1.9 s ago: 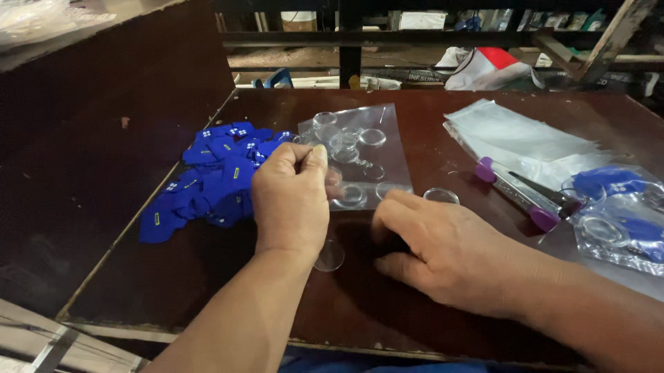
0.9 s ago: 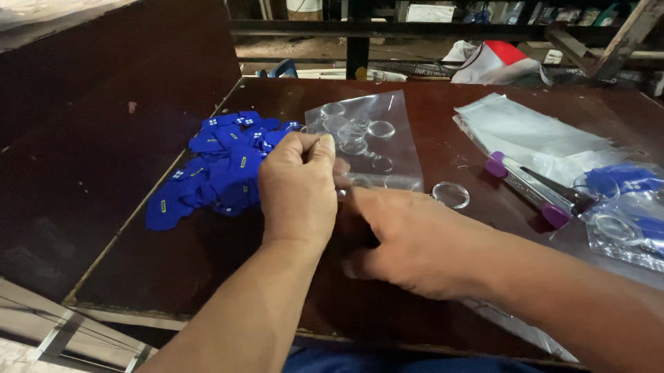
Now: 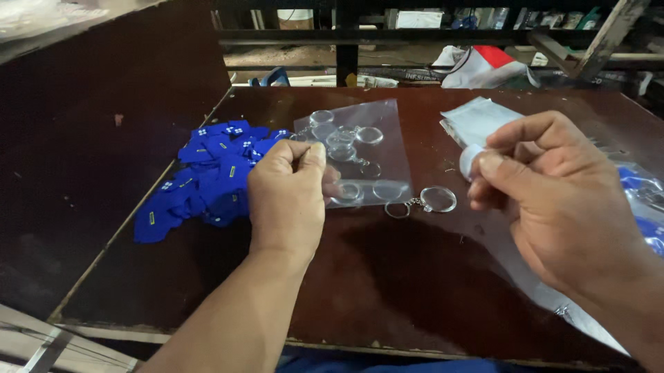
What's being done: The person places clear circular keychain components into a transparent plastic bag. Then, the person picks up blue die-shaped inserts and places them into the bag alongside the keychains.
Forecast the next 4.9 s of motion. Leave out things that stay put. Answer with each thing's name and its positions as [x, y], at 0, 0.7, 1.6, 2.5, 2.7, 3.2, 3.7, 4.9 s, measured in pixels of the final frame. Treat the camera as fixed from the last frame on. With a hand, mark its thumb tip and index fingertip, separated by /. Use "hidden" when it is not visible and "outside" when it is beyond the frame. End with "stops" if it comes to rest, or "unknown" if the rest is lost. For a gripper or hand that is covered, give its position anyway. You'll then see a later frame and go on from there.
transparent plastic bag: [355, 153] [376, 168] [382, 173] [385, 171] [387, 176] [415, 193] [397, 171] [392, 178]
clear round plastic disc: [474, 163] [391, 120] [398, 124] [410, 129] [411, 137] [476, 131] [439, 178] [443, 187]
left hand: [318, 149]/[328, 157] [353, 161]/[349, 171] [355, 161]/[354, 185] [355, 160]/[345, 190] [358, 165]/[355, 191] [379, 178]/[371, 196] [367, 166]/[367, 186] [286, 150]/[299, 129]
right hand: [481, 158]/[498, 144] [395, 113]/[399, 109] [403, 111]/[402, 118] [412, 115]/[420, 121] [414, 125]/[420, 128] [490, 124]/[481, 109] [438, 178]/[420, 161] [445, 178]/[439, 176]

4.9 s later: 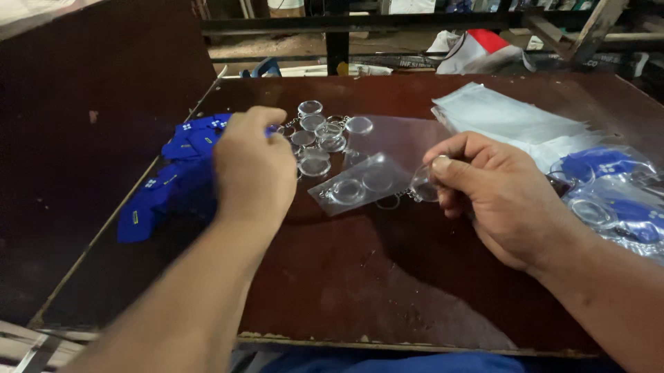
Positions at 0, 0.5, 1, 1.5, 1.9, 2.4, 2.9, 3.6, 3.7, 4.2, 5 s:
transparent plastic bag: [382, 166] [389, 152] [368, 126] [361, 154] [361, 173] [384, 201] [388, 210] [395, 214] [395, 218] [395, 224] [388, 225]
clear round plastic disc: [434, 174] [443, 167] [421, 188] [434, 178] [445, 170] [443, 163] [433, 180] [438, 173] [437, 172] [433, 176] [395, 137]
left hand: [271, 139]/[283, 117] [378, 182]/[364, 164] [347, 137]/[350, 145] [319, 125]/[318, 131] [322, 140]/[325, 140] [352, 168]/[359, 165] [367, 164]/[367, 171] [364, 164]/[367, 177] [364, 168]/[367, 180] [365, 169]/[365, 177] [360, 169]/[360, 180]
right hand: [436, 165]/[430, 163] [441, 159]/[438, 156] [412, 181]/[395, 148] [436, 201]/[414, 198] [440, 167]/[433, 148] [444, 168]/[444, 151] [427, 178]/[423, 170] [435, 171]/[427, 166] [434, 170]/[425, 163] [430, 174]/[423, 168] [396, 134]/[390, 129]

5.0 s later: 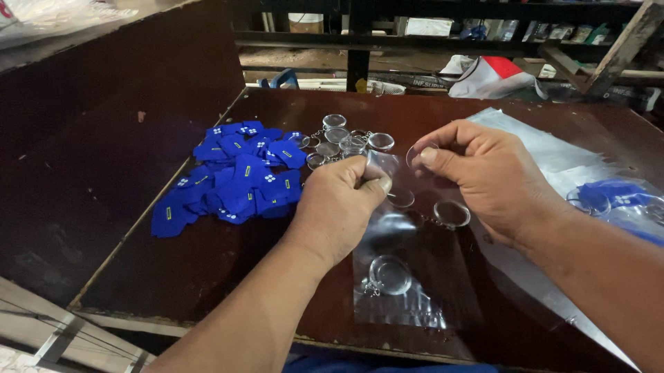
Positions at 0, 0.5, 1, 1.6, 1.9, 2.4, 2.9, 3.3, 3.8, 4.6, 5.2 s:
transparent plastic bag: [409, 240] [408, 247] [411, 240] [409, 223] [412, 220] [410, 223] stops
clear round plastic disc: [421, 159] [412, 167] [411, 154] [401, 140] [408, 140] [416, 194] [424, 246] [424, 246] [423, 243] [423, 237] [433, 117]
left hand: [384, 186]/[385, 196] [390, 183]/[387, 191] [381, 179]/[382, 183] [378, 164]/[388, 158] [378, 164]/[383, 168] [373, 169]/[379, 173] [372, 168]/[377, 176] [371, 168]/[376, 175] [372, 167]/[379, 170] stops
right hand: [420, 155]/[416, 151] [410, 167]/[405, 159] [410, 149]/[403, 146] [402, 133]/[396, 130] [410, 131]/[403, 129] [441, 114]/[425, 114] [457, 184]/[446, 180] [424, 243]/[417, 231] [417, 251]/[420, 229] [417, 246]/[419, 221] [438, 102]/[441, 107]

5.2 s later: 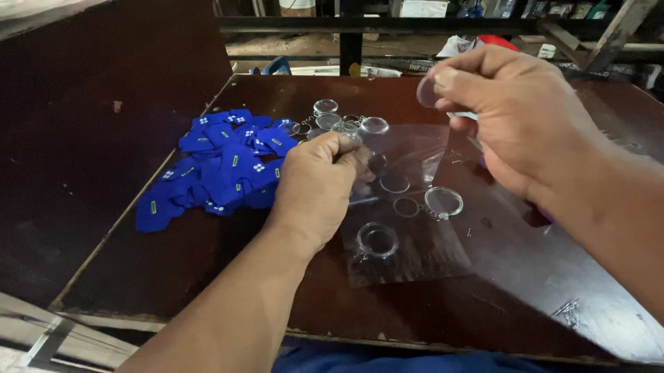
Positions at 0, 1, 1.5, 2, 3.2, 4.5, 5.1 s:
transparent plastic bag: [403, 205] [405, 203] [403, 201] [388, 171] [397, 122] [418, 166] [407, 185]
clear round plastic disc: [430, 91] [412, 131] [407, 180] [396, 175] [409, 162] [426, 196] [415, 236]
left hand: [370, 153]/[375, 157] [370, 149]/[372, 158] [365, 148]/[368, 156] [340, 133]/[344, 139] [358, 75]/[367, 88] [405, 182]/[401, 171] [377, 165]/[380, 171]
right hand: [434, 75]/[439, 80] [408, 113]/[407, 117] [451, 162]/[439, 153] [452, 172]/[455, 136] [454, 167]/[452, 156] [441, 123]/[432, 127] [434, 157]/[430, 153]

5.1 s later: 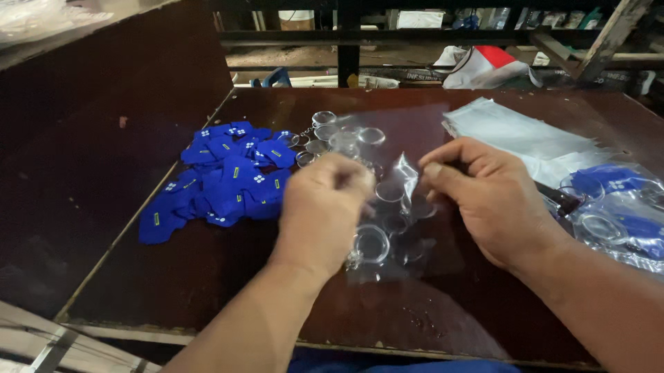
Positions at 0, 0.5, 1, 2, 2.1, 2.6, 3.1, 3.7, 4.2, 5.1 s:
transparent plastic bag: [399, 197] [414, 216] [414, 223] stops
clear round plastic disc: [409, 247] [431, 265] stops
left hand: [370, 178]/[373, 184] [379, 189]/[386, 187] [213, 186]/[229, 174] [273, 180]/[254, 175] [259, 180]/[256, 181] [256, 179]/[258, 175] [239, 187]/[273, 172] [263, 183]/[249, 183] [255, 168]/[250, 171] [251, 163]/[238, 169]

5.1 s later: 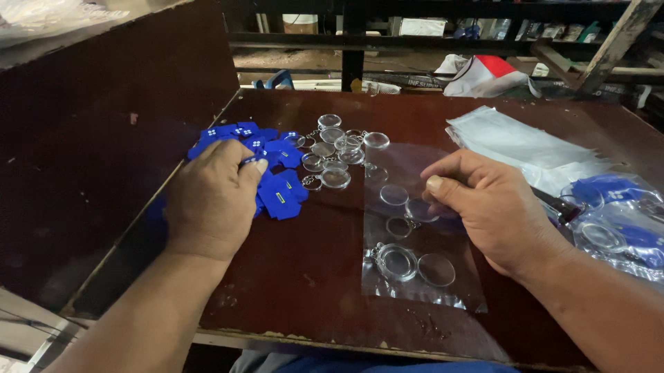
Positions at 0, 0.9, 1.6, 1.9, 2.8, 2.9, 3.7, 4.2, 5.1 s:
transparent plastic bag: [420, 226] [412, 226] [420, 253] [423, 238] [410, 239] [409, 240] [408, 238] [410, 238] [411, 232]
clear round plastic disc: [436, 269] hidden [441, 278] [444, 268] [425, 277] stops
blue die-shaped insert: [252, 161] [348, 147] [392, 181] [415, 199] [424, 199] [429, 191] [442, 172] [457, 161] [459, 153]
left hand: [259, 163]/[246, 169] [339, 154]/[346, 154] [391, 194]/[399, 193] [387, 188]/[392, 183] [386, 186]/[390, 184] [382, 186]/[383, 199] [374, 180]/[379, 195] [374, 180]/[376, 198] [376, 180]/[384, 188]
right hand: [431, 183]/[423, 179] [429, 182]/[420, 178] [419, 192]/[406, 187] [423, 183]/[413, 186] [434, 176]/[429, 182] [440, 169]/[434, 177] [455, 167]/[450, 161] [470, 149]/[476, 154] [461, 161]/[469, 161]

